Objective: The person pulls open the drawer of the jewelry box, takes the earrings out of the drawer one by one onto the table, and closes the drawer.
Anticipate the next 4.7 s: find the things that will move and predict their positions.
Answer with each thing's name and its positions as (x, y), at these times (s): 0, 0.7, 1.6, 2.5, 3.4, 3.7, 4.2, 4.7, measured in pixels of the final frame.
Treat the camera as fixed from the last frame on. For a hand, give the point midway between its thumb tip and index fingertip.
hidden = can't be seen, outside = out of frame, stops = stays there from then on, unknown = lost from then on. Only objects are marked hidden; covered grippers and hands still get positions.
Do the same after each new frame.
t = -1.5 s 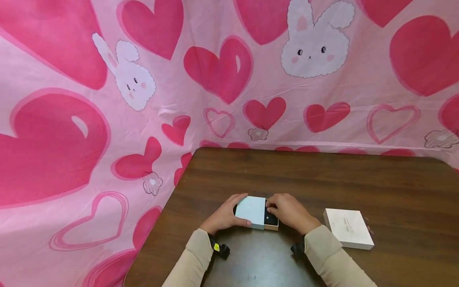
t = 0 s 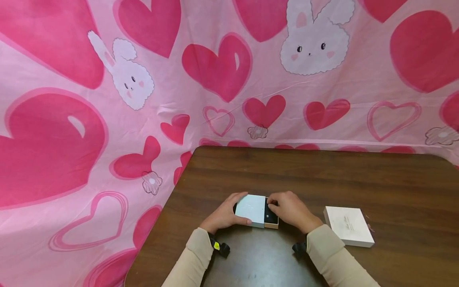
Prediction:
small silver stud earring: (268, 204) (270, 202) (273, 202) (280, 203) (283, 204) (283, 204) (286, 206) (288, 208)
right hand: (268, 207) (271, 205) (274, 205) (281, 207) (284, 206) (285, 207) stops

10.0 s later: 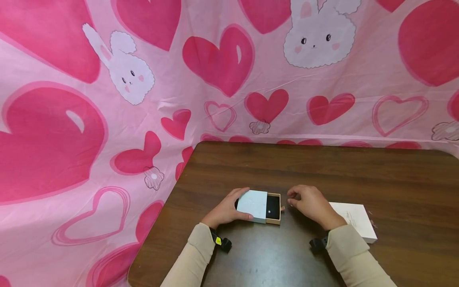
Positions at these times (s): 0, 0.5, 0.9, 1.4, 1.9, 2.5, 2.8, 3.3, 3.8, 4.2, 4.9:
right hand: (289, 201) (287, 201) (286, 201) (283, 202) (280, 203) (279, 204) (279, 204) (277, 206) (275, 207) stops

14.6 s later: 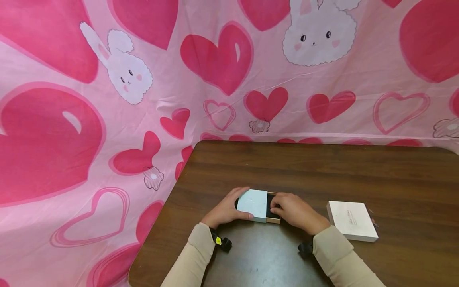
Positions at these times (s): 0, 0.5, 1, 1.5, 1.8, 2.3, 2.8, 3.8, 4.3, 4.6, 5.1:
right hand: (272, 214) (273, 214) (273, 213) (274, 213) (274, 212) (274, 211) (274, 210) (275, 204) (276, 206) stops

